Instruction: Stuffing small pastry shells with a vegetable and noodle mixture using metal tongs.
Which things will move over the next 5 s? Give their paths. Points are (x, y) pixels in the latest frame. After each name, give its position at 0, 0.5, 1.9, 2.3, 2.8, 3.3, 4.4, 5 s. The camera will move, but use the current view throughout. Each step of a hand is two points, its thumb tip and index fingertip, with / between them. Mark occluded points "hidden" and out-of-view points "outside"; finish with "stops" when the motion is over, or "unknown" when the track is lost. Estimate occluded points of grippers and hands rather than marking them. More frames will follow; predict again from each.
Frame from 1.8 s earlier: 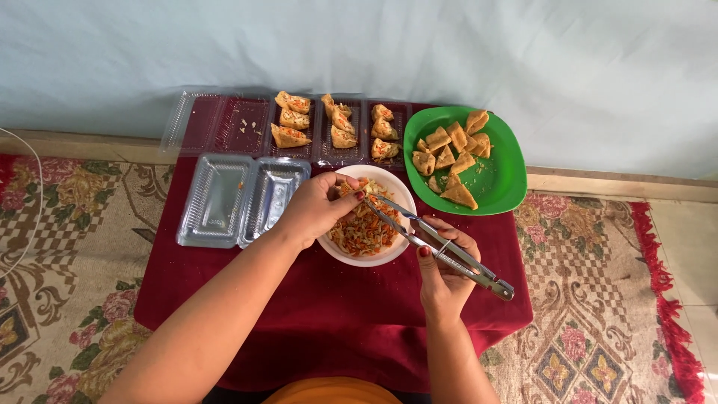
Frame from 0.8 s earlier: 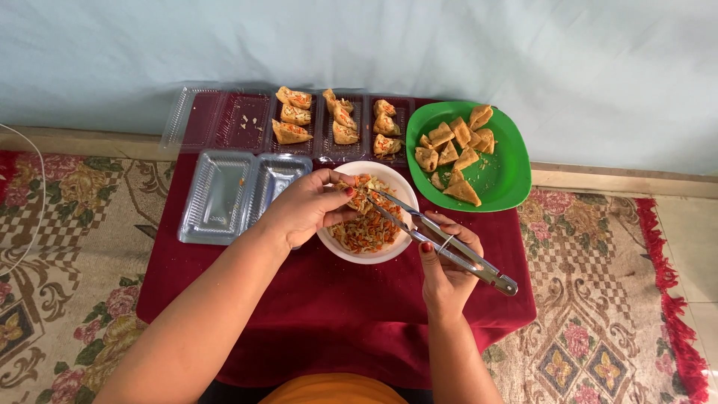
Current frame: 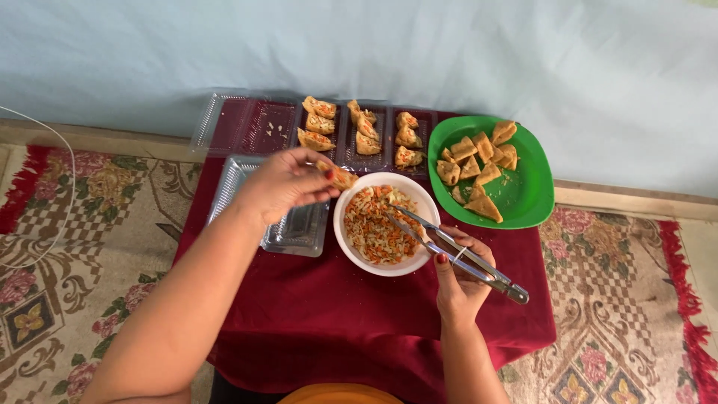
metal tongs: (460, 254) (457, 256) (471, 233) (479, 238) (492, 209) (490, 189) (459, 197) (458, 200)
fried pastry shell: (338, 176) (273, 106) (353, 180) (366, 199) (381, 198) (364, 179) (281, 104) (278, 104)
left hand: (334, 176)/(329, 164) (268, 104)/(263, 100) (352, 190)/(335, 178) (376, 218)/(359, 205) (381, 207)/(383, 199) (362, 189)/(361, 179) (277, 106)/(268, 107) (270, 101)/(262, 109)
right hand: (442, 253)/(462, 244) (436, 260)/(461, 246) (464, 232)/(476, 223) (473, 235)/(485, 227) (474, 205)/(489, 196) (480, 186)/(490, 175) (450, 196)/(465, 187) (452, 201)/(466, 190)

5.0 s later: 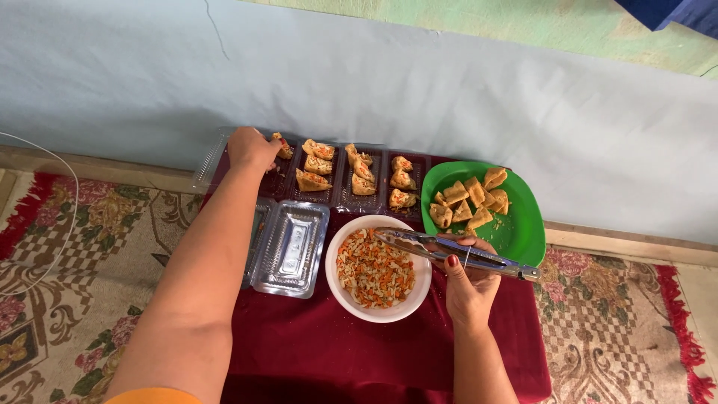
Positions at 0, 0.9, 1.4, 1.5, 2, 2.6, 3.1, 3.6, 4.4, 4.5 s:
left hand: (274, 144)/(265, 151) (268, 164)/(260, 151) (275, 167)/(265, 164) (277, 169)/(267, 165) (287, 165)/(290, 163) (281, 164)/(289, 159) (277, 170)/(283, 170) (273, 165)/(277, 163) (310, 184)/(313, 183) (352, 238)/(363, 241)

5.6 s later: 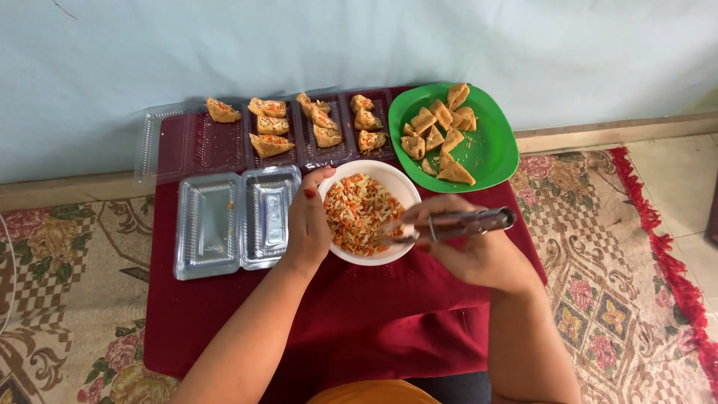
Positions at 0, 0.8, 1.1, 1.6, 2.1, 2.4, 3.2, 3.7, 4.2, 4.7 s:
metal tongs: (447, 227) (404, 212) (425, 163) (432, 163) (450, 226) (407, 270) (481, 233) (565, 211) (559, 209) (516, 201)
fried pastry shell: (455, 172) (455, 172) (455, 172) (455, 172) (455, 172) (455, 172) (455, 172) (455, 172) (455, 172) (404, 193)
left hand: (301, 188)/(337, 170) (312, 193)/(340, 176) (313, 193)/(340, 178) (311, 193)/(340, 177) (311, 191)/(344, 176) (327, 193)/(343, 180) (337, 192)/(349, 181) (375, 213)/(373, 205) (389, 210)/(387, 197) (392, 216)/(398, 176)
right hand: (422, 243)/(418, 220) (389, 227)/(390, 212) (396, 186)/(393, 162) (414, 182)/(410, 155) (411, 246)/(423, 220) (388, 275)/(390, 250) (465, 237)/(485, 222) (539, 205)/(568, 200) (533, 204)/(563, 199) (529, 202)/(539, 195)

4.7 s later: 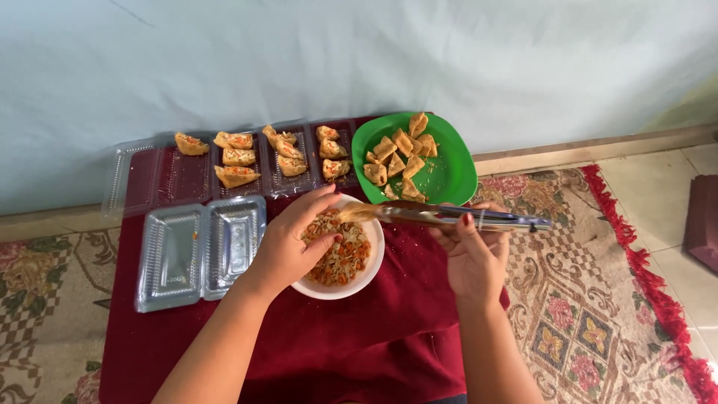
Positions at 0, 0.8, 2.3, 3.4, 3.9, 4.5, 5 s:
metal tongs: (462, 217) (379, 257) (390, 189) (385, 190) (394, 178) (383, 178) (376, 177)
fried pastry shell: (359, 211) (302, 217) (305, 210) stops
left hand: (338, 234)/(340, 195) (287, 229)/(283, 207) (284, 219)/(277, 202) (291, 221)/(285, 205) (291, 219)/(285, 203) (292, 219)/(287, 205) (289, 227)/(283, 206)
right hand: (473, 217)/(484, 211) (361, 272)/(356, 241) (368, 219)/(361, 189) (368, 212)/(364, 193) (384, 192)/(381, 176) (379, 195)/(390, 130) (382, 184)/(411, 120)

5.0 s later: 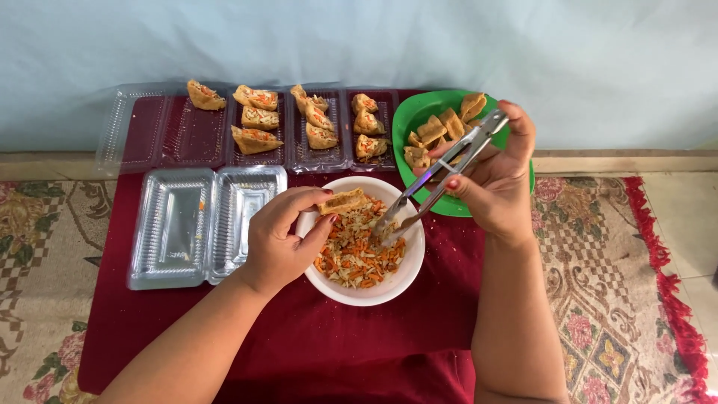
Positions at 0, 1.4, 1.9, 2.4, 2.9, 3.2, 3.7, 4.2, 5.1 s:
metal tongs: (443, 175) (486, 177) (482, 176) (497, 172) (496, 171) (497, 174) (452, 220) (508, 186) (421, 177)
fried pastry shell: (341, 202) (342, 202) (339, 202) (324, 193) (319, 200) (324, 206) (335, 205) (331, 199) (331, 200)
left hand: (326, 221)/(326, 198) (329, 213)/(330, 197) (329, 215)/(326, 195) (323, 208)/(303, 197) (328, 214)/(303, 207) (322, 214)/(305, 213) (323, 213)/(320, 215) (324, 216)/(313, 197) (322, 217)/(313, 196)
right hand: (447, 184)/(506, 110) (459, 197)/(497, 164) (459, 194)/(495, 161) (487, 189)/(524, 155) (484, 187)/(519, 153) (483, 192)/(517, 156) (416, 234)/(447, 216) (468, 224)/(498, 171) (419, 209)/(394, 187)

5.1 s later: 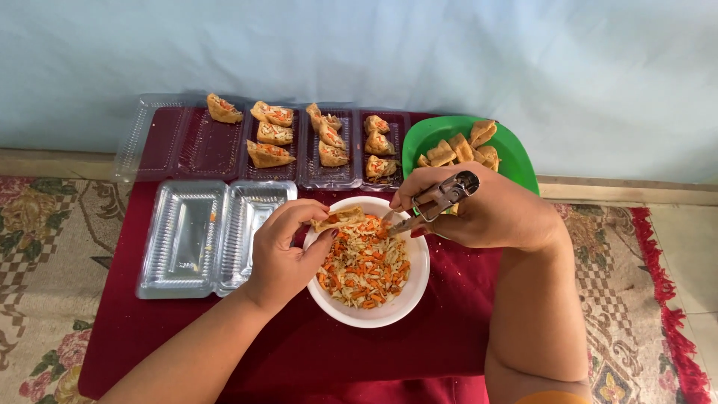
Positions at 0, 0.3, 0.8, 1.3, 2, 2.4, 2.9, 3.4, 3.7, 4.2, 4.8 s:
metal tongs: (429, 203) (433, 202) (488, 210) (459, 223) (449, 239) (457, 238) (441, 231) (465, 241) (430, 240) (399, 236) (496, 214)
right hand: (425, 234)/(401, 211) (424, 233)/(399, 212) (437, 234)/(460, 207) (418, 238)/(433, 216) (396, 263)/(415, 236) (407, 265)/(427, 237) (399, 255)/(411, 228) (414, 275)/(435, 240) (420, 265)/(401, 245) (408, 252)/(368, 239) (447, 248)/(463, 222)

